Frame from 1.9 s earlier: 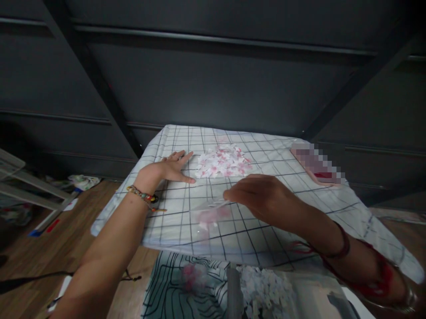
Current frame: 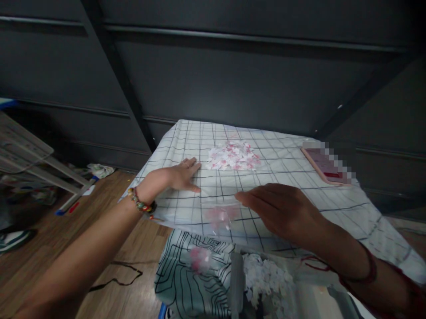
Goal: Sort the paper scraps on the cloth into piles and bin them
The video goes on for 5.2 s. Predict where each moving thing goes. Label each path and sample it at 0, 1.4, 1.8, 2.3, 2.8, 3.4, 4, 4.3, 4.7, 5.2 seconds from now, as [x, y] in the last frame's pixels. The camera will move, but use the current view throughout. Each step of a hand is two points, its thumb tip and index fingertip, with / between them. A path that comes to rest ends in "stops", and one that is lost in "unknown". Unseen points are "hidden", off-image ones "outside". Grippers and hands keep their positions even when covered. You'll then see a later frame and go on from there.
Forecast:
clear plastic scraper: [225, 203] [231, 225] [232, 247] [235, 251] [261, 198] [258, 153] [263, 159] [264, 157] [269, 161] [267, 158]
bunch of pink paper scraps: [222, 215] [203, 260] [203, 260] [203, 260] [203, 260] [203, 260] hidden hidden hidden hidden
left hand: [198, 194]/[202, 164] [188, 201]/[193, 182] [189, 201]/[194, 182] unknown
right hand: [255, 199]/[240, 199] [273, 233]/[244, 228] [288, 267]/[249, 257] [280, 262]/[252, 259] [293, 200]/[277, 193] [285, 148]/[267, 148] [288, 157]/[275, 154] stops

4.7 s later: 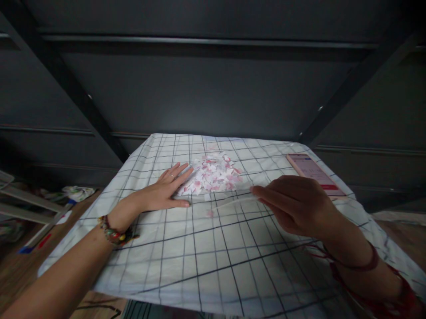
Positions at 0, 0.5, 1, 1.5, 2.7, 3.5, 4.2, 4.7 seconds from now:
clear plastic scraper: [238, 198] [236, 193] [255, 192] [251, 195] [238, 190] [265, 183] [258, 184] [253, 184]
right hand: [268, 195]/[251, 192] [267, 192]/[247, 190] [279, 187]/[269, 184] [279, 191]/[263, 186] [268, 191]/[250, 191] [295, 176]/[279, 182] [292, 178]/[268, 179] [285, 181]/[265, 181]

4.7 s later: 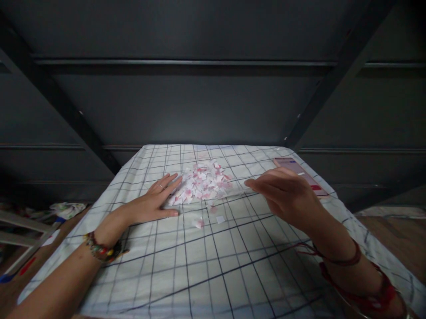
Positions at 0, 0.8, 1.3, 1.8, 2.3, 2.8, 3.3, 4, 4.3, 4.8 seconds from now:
clear plastic scraper: [234, 191] [236, 192] [232, 192] [232, 193] [247, 199] [250, 201] [237, 200] [237, 201] [231, 201] [229, 202]
right hand: [262, 187]/[245, 188] [264, 186]/[247, 186] [261, 187]/[243, 188] [263, 187]/[244, 188] [271, 188]/[260, 190] [271, 191]/[260, 193] [261, 193]/[246, 191] [262, 194]/[248, 193] [259, 196]/[241, 194] [256, 198]/[239, 198]

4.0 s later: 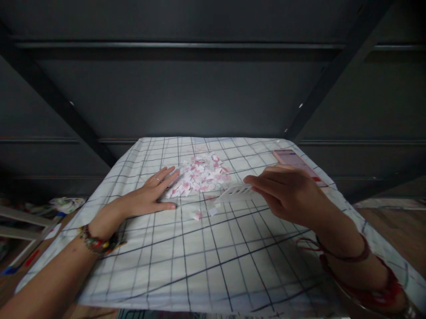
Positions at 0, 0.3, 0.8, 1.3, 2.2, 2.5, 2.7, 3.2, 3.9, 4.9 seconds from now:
clear plastic scraper: [235, 192] [229, 192] [226, 193] [236, 196] [246, 174] [247, 178] [241, 180] [243, 189] [249, 185] [239, 192]
small cluster of white paper scraps: [213, 209] [214, 209] [214, 209] [216, 219] [226, 226] stops
right hand: [261, 184]/[246, 183] [257, 187]/[239, 185] [254, 189]/[236, 189] [262, 190]/[247, 190] [275, 167]/[258, 171] [271, 169]/[256, 173] [268, 172]/[253, 178] [268, 177]/[252, 183] [276, 176]/[260, 182] [271, 180]/[253, 186]

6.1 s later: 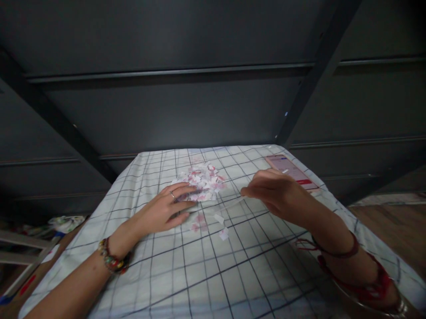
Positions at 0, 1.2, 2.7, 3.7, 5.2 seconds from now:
clear plastic scraper: [233, 200] [235, 194] [230, 198] [239, 184] [246, 184]
left hand: [188, 213]/[198, 205] [191, 220]/[202, 208] [187, 213]/[197, 208] stops
right hand: [257, 189]/[244, 198] [257, 183]/[241, 188] [251, 190]/[238, 194] [263, 177]/[251, 180] [264, 179]/[257, 183]

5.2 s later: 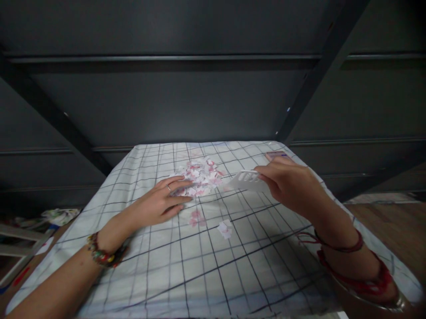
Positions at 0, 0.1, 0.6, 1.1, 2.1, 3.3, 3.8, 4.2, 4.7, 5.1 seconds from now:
clear plastic scraper: [245, 179] [238, 185] [230, 194] [229, 197] [241, 202] [224, 184] [224, 188] [230, 187] [230, 193] [231, 192]
right hand: [264, 174]/[257, 179] [259, 178]/[253, 184] [253, 190]/[243, 194] [251, 193]/[242, 196] [261, 192]/[249, 194] [247, 183]/[231, 185] [249, 184]/[231, 189] [254, 183]/[238, 186] [257, 185]/[242, 190] [254, 184]/[241, 190]

